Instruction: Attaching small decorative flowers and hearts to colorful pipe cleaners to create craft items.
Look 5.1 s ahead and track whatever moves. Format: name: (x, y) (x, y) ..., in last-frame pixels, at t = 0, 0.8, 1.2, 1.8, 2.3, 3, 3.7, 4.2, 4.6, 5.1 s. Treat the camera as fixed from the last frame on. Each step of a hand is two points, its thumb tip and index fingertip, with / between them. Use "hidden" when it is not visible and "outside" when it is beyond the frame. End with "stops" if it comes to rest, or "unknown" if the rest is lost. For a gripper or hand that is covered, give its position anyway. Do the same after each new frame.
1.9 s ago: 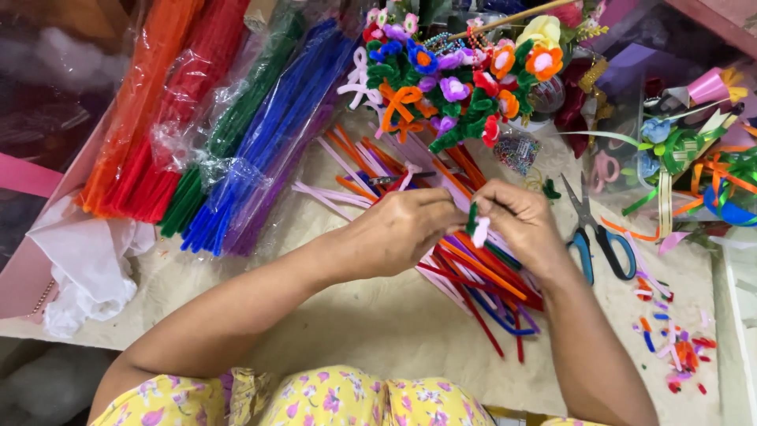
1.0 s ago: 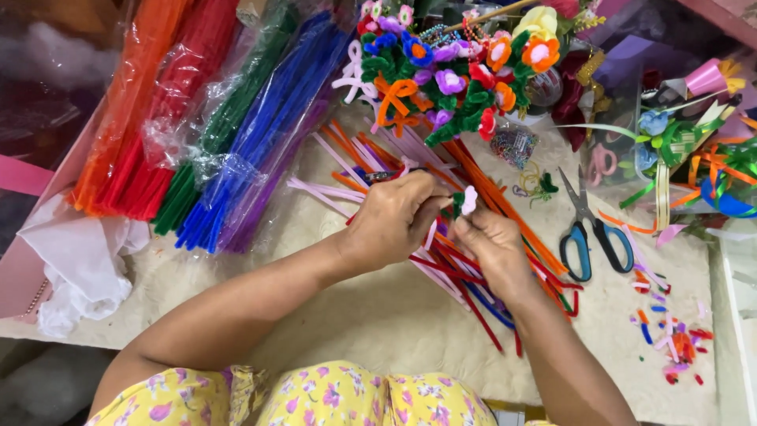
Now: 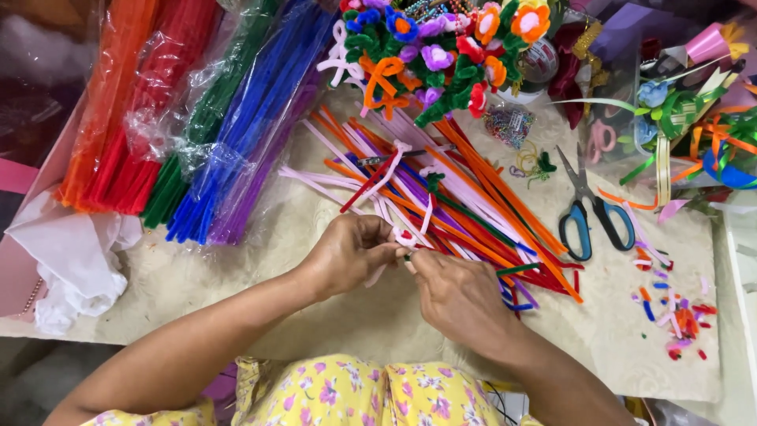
pink pipe cleaner flower with green leaves and stem: (432, 178) (432, 178) (437, 174) (462, 160) (418, 181) (394, 168) (342, 131) stops
pink pipe cleaner flower with red center and green stem: (406, 240) (384, 193) (384, 201) (390, 171) (393, 167) (392, 170) (392, 172) (384, 208) (389, 213) (383, 209)
left hand: (401, 258)/(399, 257) (383, 207)/(381, 208) (382, 218)/(379, 214) (390, 183)/(382, 175) (422, 206)/(420, 202) (404, 189)/(388, 204) (349, 158)/(341, 159) (398, 195)/(385, 190) (402, 233)/(407, 217) (401, 219)/(400, 215)
right hand: (421, 270)/(422, 281) (481, 208)/(474, 205) (462, 212)/(464, 201) (488, 188)/(483, 183) (455, 212)/(442, 206) (583, 235)/(614, 216) (464, 216)/(467, 203) (472, 216)/(465, 213) (494, 221)/(482, 203) (591, 235)/(614, 218)

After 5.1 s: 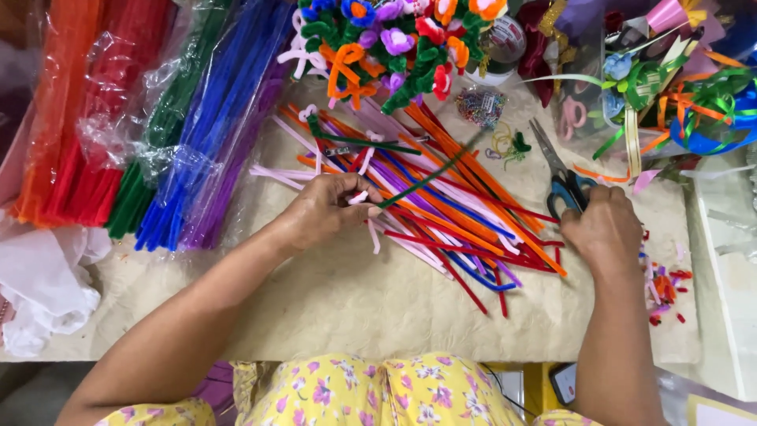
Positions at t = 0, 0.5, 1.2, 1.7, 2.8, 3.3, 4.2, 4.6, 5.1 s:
pink pipe cleaner flower with red center and green stem: (361, 200) (358, 199) (362, 206) (364, 212) (363, 209) (351, 188) (378, 213) stops
blue and black scissors: (563, 179) (591, 197) (477, 243) (465, 233) (465, 232) (446, 247) (427, 252) (426, 250) (436, 245)
left hand: (379, 209)/(379, 205) (376, 208)/(378, 205) (379, 219)/(382, 209) (381, 223)/(386, 213) (379, 221)/(384, 212) (372, 199)/(376, 187) (397, 223)/(397, 218) (399, 222)/(400, 216) (401, 232)/(408, 213)
right hand: (570, 211)/(592, 192) (610, 234)/(609, 215) (479, 270)/(471, 270) (467, 261)/(462, 264) (465, 255)/(470, 274) (450, 285)/(438, 281) (416, 287)/(436, 274) (414, 289)/(435, 272) (423, 281)/(435, 269)

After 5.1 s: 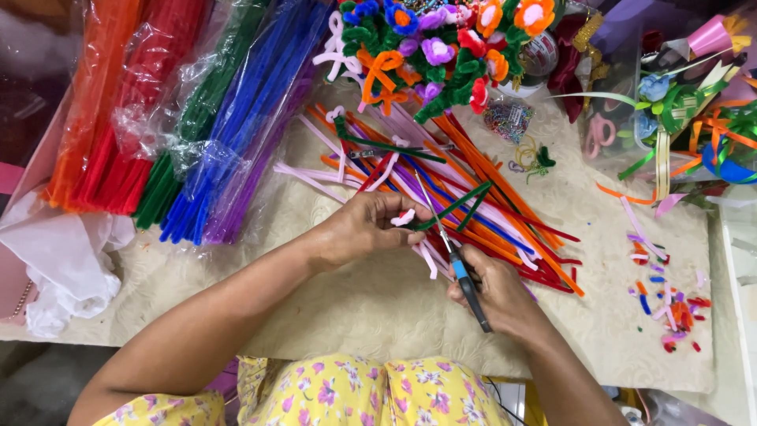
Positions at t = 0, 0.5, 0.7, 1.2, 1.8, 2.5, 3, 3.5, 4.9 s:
pink pipe cleaner flower with red center and green stem: (405, 219) (411, 209) (412, 208) (415, 208) (410, 199) (431, 193) (399, 170) (406, 173) (457, 181)
blue and black scissors: (454, 254) (460, 253) (458, 250) (457, 252) (453, 248) (475, 249) (563, 222) (586, 174) (593, 171)
left hand: (422, 240)/(430, 220) (421, 244)/(429, 191) (422, 236)/(428, 193) (423, 230)/(429, 215) (422, 217)/(417, 208) (443, 209)/(437, 206) (409, 186)/(408, 188) (414, 189)/(402, 195) (416, 182)/(415, 176)
right hand: (439, 289)/(449, 278) (445, 289)/(451, 278) (441, 283)/(450, 272) (437, 285)/(447, 269) (433, 282)/(443, 265) (450, 276)/(463, 284) (543, 247)/(541, 249) (565, 196)/(602, 213) (468, 181)/(471, 178)

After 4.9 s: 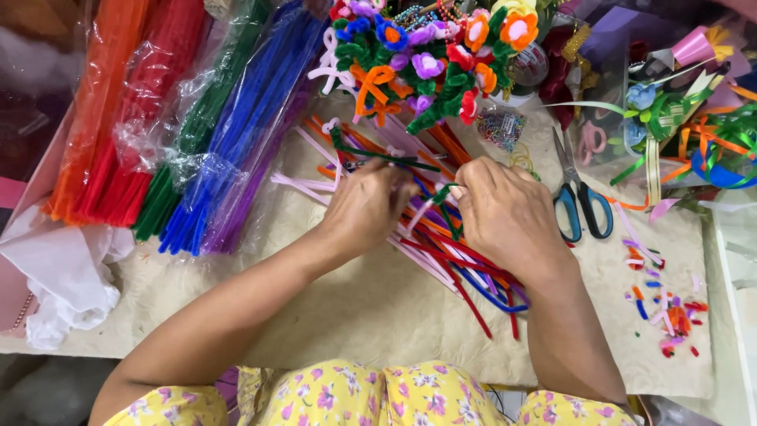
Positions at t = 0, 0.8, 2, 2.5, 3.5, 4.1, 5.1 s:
pink pipe cleaner flower with red center and green stem: (451, 191) (447, 193) (441, 186) (445, 158) (471, 131) stops
left hand: (411, 192)/(410, 186) (439, 194)/(447, 191) (433, 198)/(439, 190) (432, 178)/(437, 152) (453, 152)/(465, 136) (462, 163)/(465, 139) (446, 156)/(458, 144)
right hand: (461, 191)/(464, 187) (450, 186)/(458, 188) (455, 195)/(448, 182) (478, 165)/(466, 167) (484, 148)/(480, 138) (475, 148)/(470, 147) (458, 156)/(460, 147)

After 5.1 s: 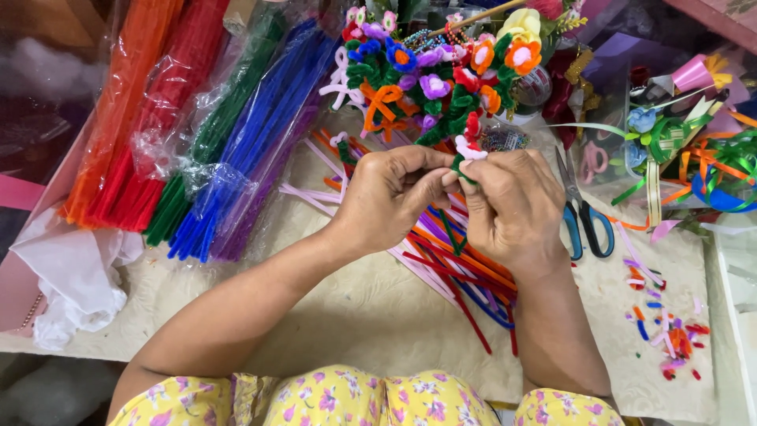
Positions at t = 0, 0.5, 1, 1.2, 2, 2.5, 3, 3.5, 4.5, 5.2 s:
pink pipe cleaner flower with red center and green stem: (468, 153) (466, 144) (464, 142) (466, 144) (471, 152) (462, 156) (465, 162) (475, 161) (467, 174) (454, 142)
left hand: (449, 173)/(461, 162) (445, 159)/(454, 153) (447, 160)/(457, 156) (446, 159)/(458, 164) (460, 175)/(467, 167) (454, 181)/(459, 181) (452, 183)/(457, 178) (451, 180)/(458, 177) (459, 199)/(458, 212) (429, 153)/(430, 152)
right hand: (461, 173)/(462, 165) (465, 166)/(467, 172) (483, 161)/(474, 167) (494, 158)/(485, 171) (481, 164)/(477, 167) (471, 173)/(468, 172) (466, 173)/(470, 173) (474, 175)/(479, 179) (471, 192)/(475, 184) (450, 168)/(452, 175)

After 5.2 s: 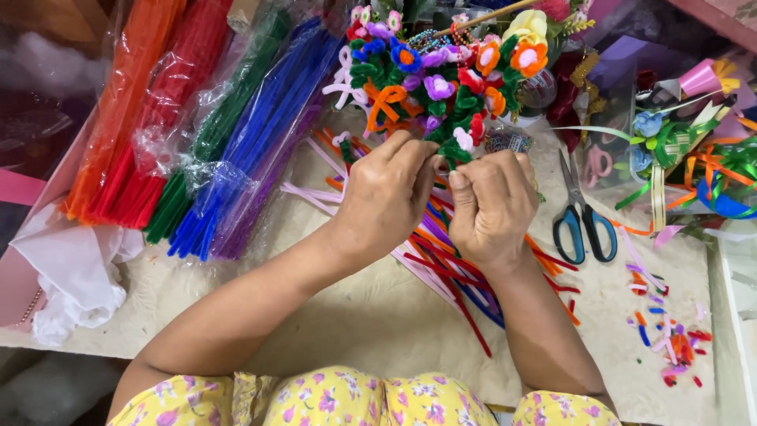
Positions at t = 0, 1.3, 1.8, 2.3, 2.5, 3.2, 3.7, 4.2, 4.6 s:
pink pipe cleaner flower with red center and green stem: (460, 143) (484, 193) (490, 206) (484, 185) (477, 176) (461, 185) (466, 186) (455, 181) (464, 189)
left hand: (435, 154)/(435, 153) (461, 190)/(454, 202) (471, 209)/(462, 222) (465, 198)/(461, 224) (465, 194)/(461, 220) (446, 182)/(462, 167) (453, 193)/(465, 171) (457, 196)/(459, 174) (455, 199)/(462, 181)
right hand: (456, 169)/(457, 177) (473, 181)/(472, 192) (466, 195)/(464, 202) (465, 182)/(467, 194) (462, 184)/(456, 197) (466, 182)/(457, 199) (464, 198)/(456, 216) (467, 197)/(461, 210) (478, 189)/(473, 196)

